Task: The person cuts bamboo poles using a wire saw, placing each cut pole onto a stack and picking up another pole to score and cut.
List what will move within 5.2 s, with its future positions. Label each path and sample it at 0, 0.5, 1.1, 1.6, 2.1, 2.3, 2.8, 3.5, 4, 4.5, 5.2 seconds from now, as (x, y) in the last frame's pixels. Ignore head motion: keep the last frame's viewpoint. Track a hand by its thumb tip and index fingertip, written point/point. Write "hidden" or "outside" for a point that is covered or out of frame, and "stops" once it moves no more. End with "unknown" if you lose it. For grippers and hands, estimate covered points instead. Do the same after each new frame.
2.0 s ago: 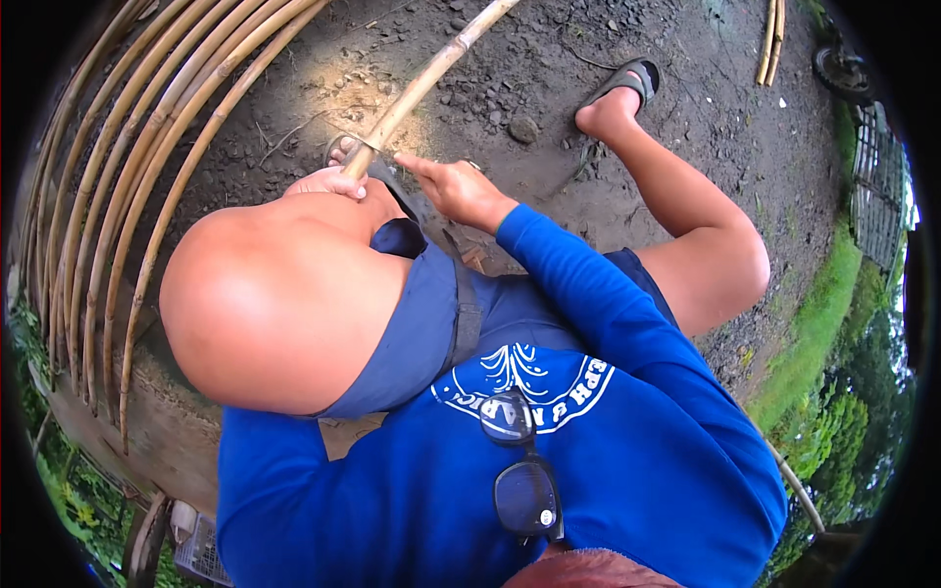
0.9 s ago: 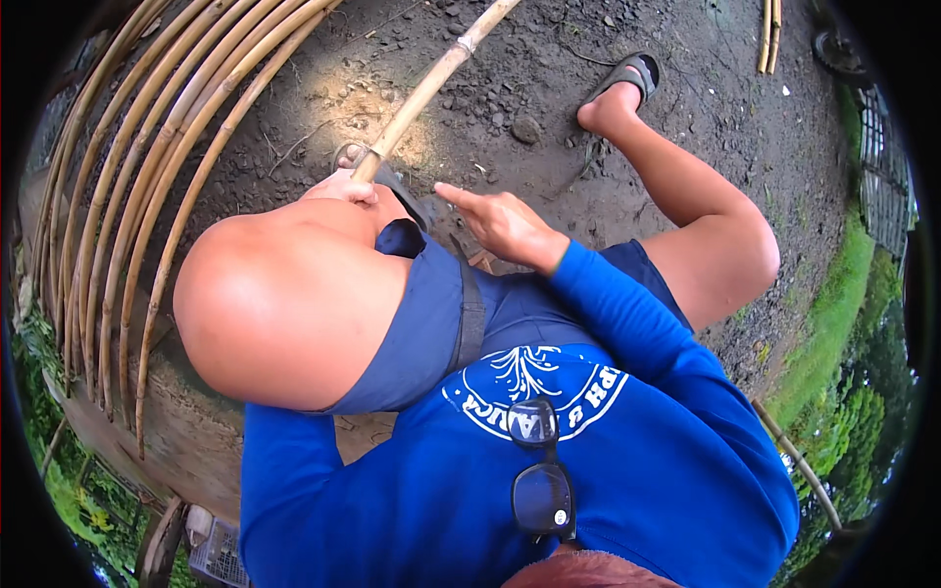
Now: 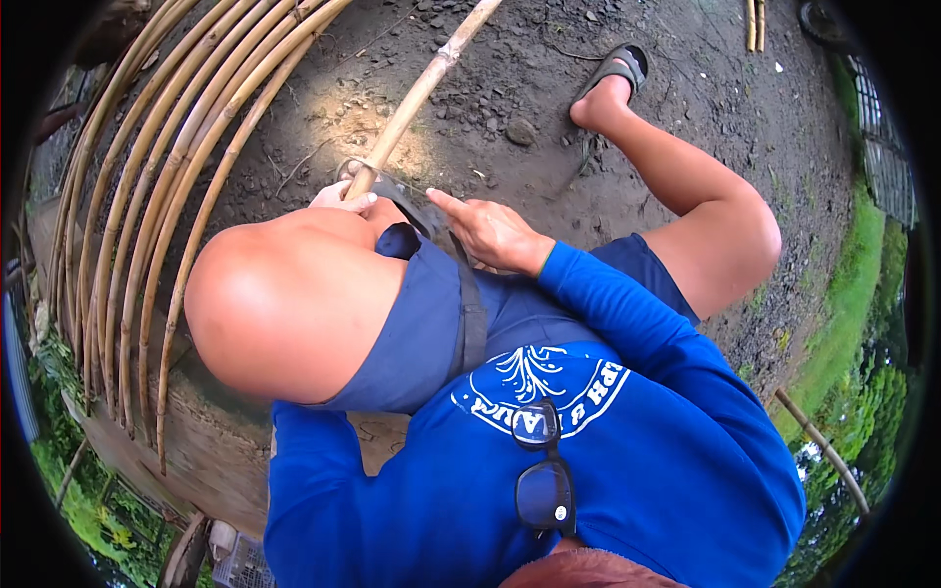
thin hand saw with blue handle: (407, 185) (412, 190) (378, 164) (380, 165) (396, 182) (394, 174) (382, 165) (388, 174) (416, 146) (393, 164) (404, 188)
left hand: (380, 201)/(390, 196) (379, 204)/(387, 199) (385, 198)/(393, 193) (382, 207)/(390, 205) (379, 208)/(388, 206) (382, 203)/(392, 202) (387, 192)/(396, 192) (384, 193)/(391, 193) (366, 192)/(358, 193) (357, 194)/(337, 190) (375, 207)/(379, 200)
right hand: (452, 221)/(430, 188) (456, 220)/(433, 195) (417, 191)/(393, 173) (417, 189)/(394, 170) (435, 208)/(412, 186) (443, 206)/(419, 185) (425, 189)/(399, 168) (427, 203)/(400, 175) (443, 178)/(427, 148) (427, 191)/(410, 164) (441, 218)/(429, 193)

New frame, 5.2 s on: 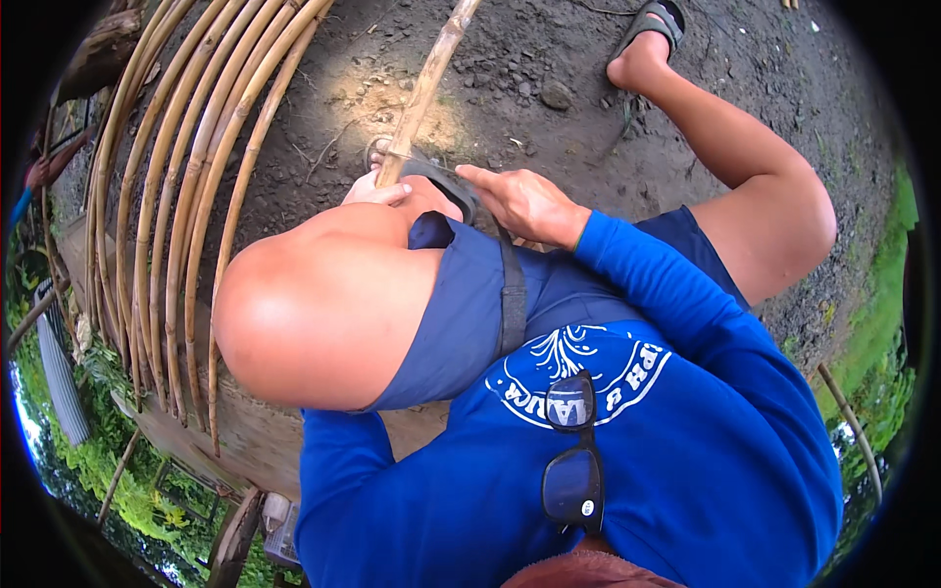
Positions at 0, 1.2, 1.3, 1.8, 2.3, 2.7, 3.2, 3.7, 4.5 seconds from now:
thin hand saw with blue handle: (437, 168) (440, 148) (462, 170) (461, 160) (448, 131) (458, 154) (470, 161) (446, 144) (437, 145)
long bamboo pole: (394, 162) (406, 139) (400, 144) (402, 140) (406, 133) (409, 135) (413, 139) (401, 135) (401, 134)
left hand: (410, 185)/(414, 176) (424, 164)/(422, 160) (418, 172)/(416, 168) (421, 173)/(420, 170) (430, 170)/(429, 170) (440, 172)/(439, 174) (447, 177)/(446, 188) (431, 174)/(430, 184) (418, 153)/(414, 162)
right hand: (479, 196)/(464, 170) (472, 173)/(454, 151) (495, 200)/(479, 179) (496, 191)/(482, 171) (498, 160)/(481, 141) (495, 184)/(496, 174) (505, 189)/(509, 183) (477, 172)/(486, 163) (455, 161)/(463, 156)

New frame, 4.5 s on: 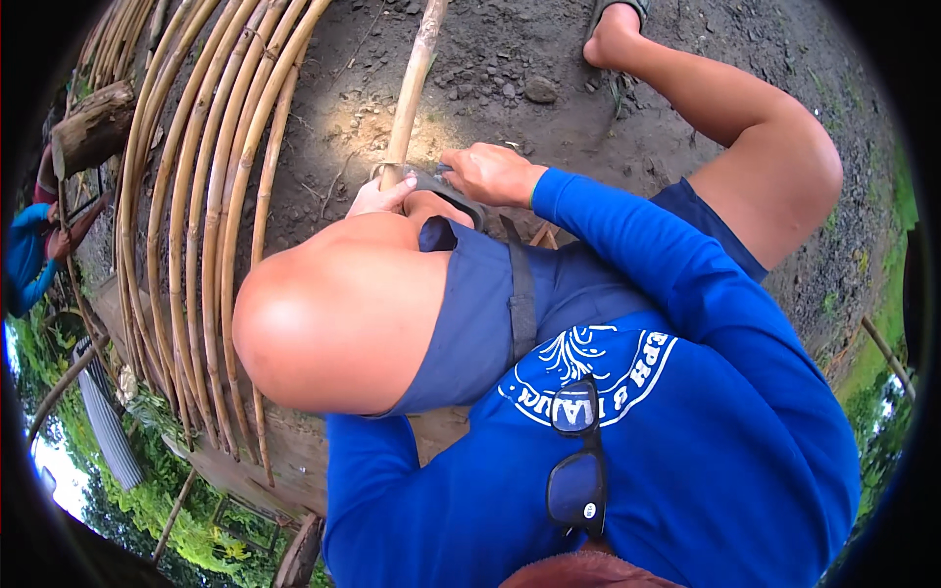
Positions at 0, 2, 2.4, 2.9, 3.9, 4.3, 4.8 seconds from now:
thin hand saw with blue handle: (426, 166) (418, 140) (419, 156) (436, 186) (450, 194) (450, 195) (430, 174)
long bamboo pole: (394, 162) (384, 163) (389, 177) (391, 179) (395, 187) (394, 183) (404, 170)
left hand: (413, 176)/(413, 185) (395, 181)/(391, 183) (409, 200)/(412, 191) (412, 197)/(409, 189) (409, 208)/(418, 201) (412, 207)/(417, 205) (417, 207)/(422, 204)
right hand: (446, 178)/(453, 171) (454, 159)/(454, 143) (460, 175)/(454, 158) (462, 198)/(458, 182) (478, 203)/(488, 194) (471, 200)/(483, 193) (456, 190)/(470, 184)

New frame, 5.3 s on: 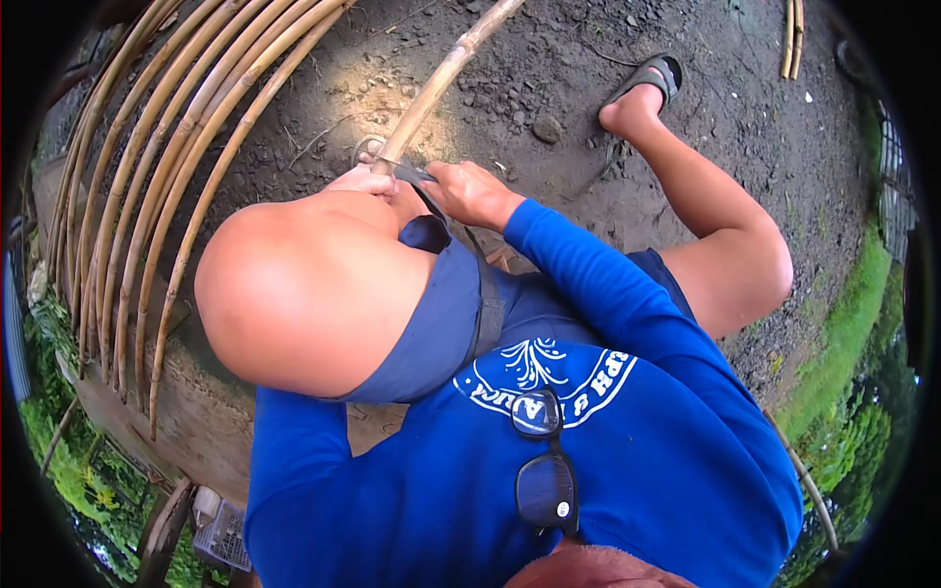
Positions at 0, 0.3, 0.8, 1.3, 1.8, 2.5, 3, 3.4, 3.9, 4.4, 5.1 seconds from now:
thin hand saw with blue handle: (412, 172) (411, 174) (407, 173) (423, 189) (450, 199) (450, 205) (447, 172) (509, 76) (500, 115) (561, 107) (512, 67)
long bamboo pole: (390, 156) (390, 155) (385, 158) (386, 161) (385, 164) (386, 167) (383, 165) (326, 151) (349, 147) (241, 93) (311, 135)
left hand: (394, 189)/(390, 191) (394, 191)/(388, 192) (394, 184)/(397, 182) (397, 190)/(399, 190) (396, 186)/(398, 188) (393, 196)/(390, 199) (390, 201)/(382, 193) (335, 176)/(314, 165) (336, 170)/(331, 156) (236, 122)/(227, 102) (300, 166)/(296, 158)
right hand: (428, 192)/(439, 189) (433, 194)/(446, 193) (422, 193)/(436, 193) (438, 203)/(454, 206) (470, 213)/(486, 210) (467, 218)/(486, 216) (474, 192)/(488, 192) (554, 149)/(562, 151) (522, 154)/(534, 151) (577, 140)/(585, 122) (559, 147)/(563, 132)

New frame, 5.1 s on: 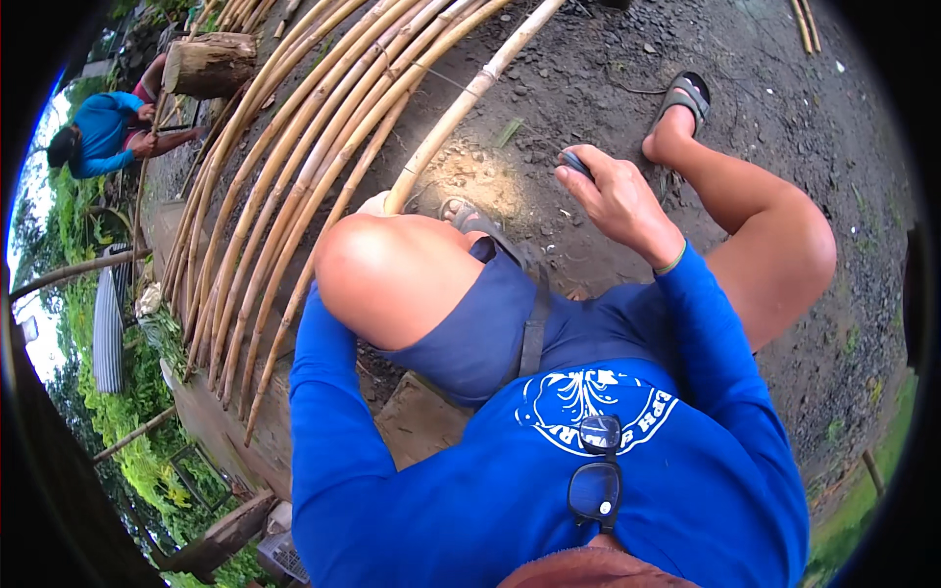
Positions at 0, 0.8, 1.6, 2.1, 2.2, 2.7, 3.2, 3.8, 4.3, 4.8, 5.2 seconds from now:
thin hand saw with blue handle: (515, 122) (531, 139) (533, 157) (625, 112) (644, 92) (712, 94) (727, 100) (613, 36) (615, 51) (611, 55) (614, 75)
long bamboo pole: (400, 193) (419, 201) (404, 200) (318, 223) (244, 247) (92, 258) hidden hidden hidden hidden hidden
left hand: (393, 216)/(390, 210) (411, 192)/(429, 209) (416, 208)/(408, 210) (326, 150)/(297, 120) (246, 116)/(219, 89) unknown
right hand: (565, 176)/(571, 164) (567, 180)/(569, 165) (542, 187)/(549, 170) (626, 138)/(626, 113) (659, 122)/(659, 96) (721, 110)/(727, 86) (730, 116)/(737, 103) (696, 127)/(707, 114) (688, 137)/(698, 114) (688, 141)/(692, 113) (695, 156)/(697, 124)

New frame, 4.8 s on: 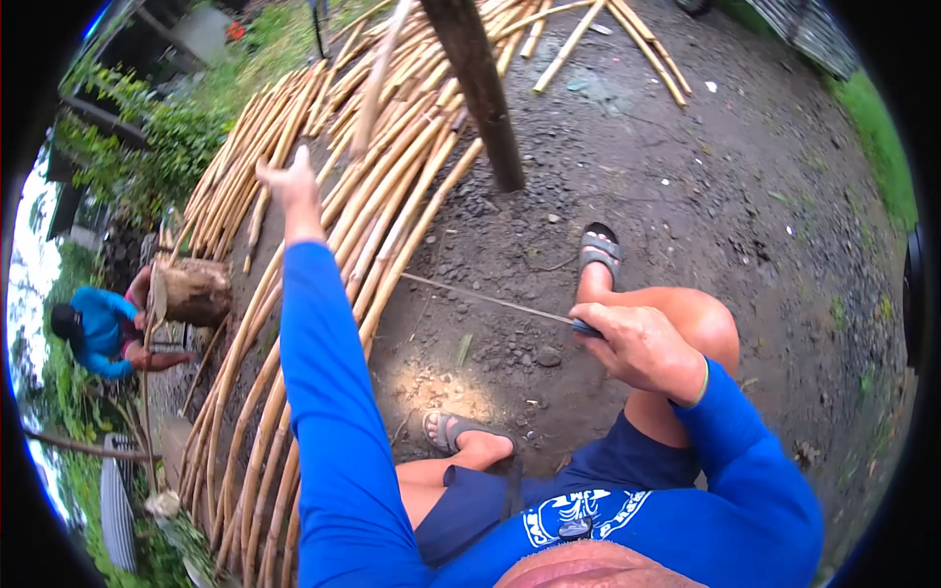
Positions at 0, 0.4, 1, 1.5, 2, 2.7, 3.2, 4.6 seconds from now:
thin hand saw with blue handle: (507, 303) (516, 316) (531, 315) (521, 316) (546, 349) (496, 402) (446, 417) (455, 416)
long bamboo pole: (373, 316) (373, 316) (336, 419) (348, 418) (392, 455) (405, 420) (388, 418) (403, 406)
left hand: (322, 161)/(287, 166) (341, 392)/(332, 381) (350, 427)/(328, 421) (353, 468)/(337, 466) (394, 448)/(409, 454) (426, 431)/(422, 439) (416, 428)/(411, 440) (425, 409)/(425, 418)
right hand: (585, 344)/(582, 318) (596, 350)/(588, 325) (585, 343)/(577, 323) (579, 345)/(573, 330) (565, 363)/(562, 344) (503, 416)/(498, 402) (471, 429)/(478, 423) (464, 422)/(470, 415)

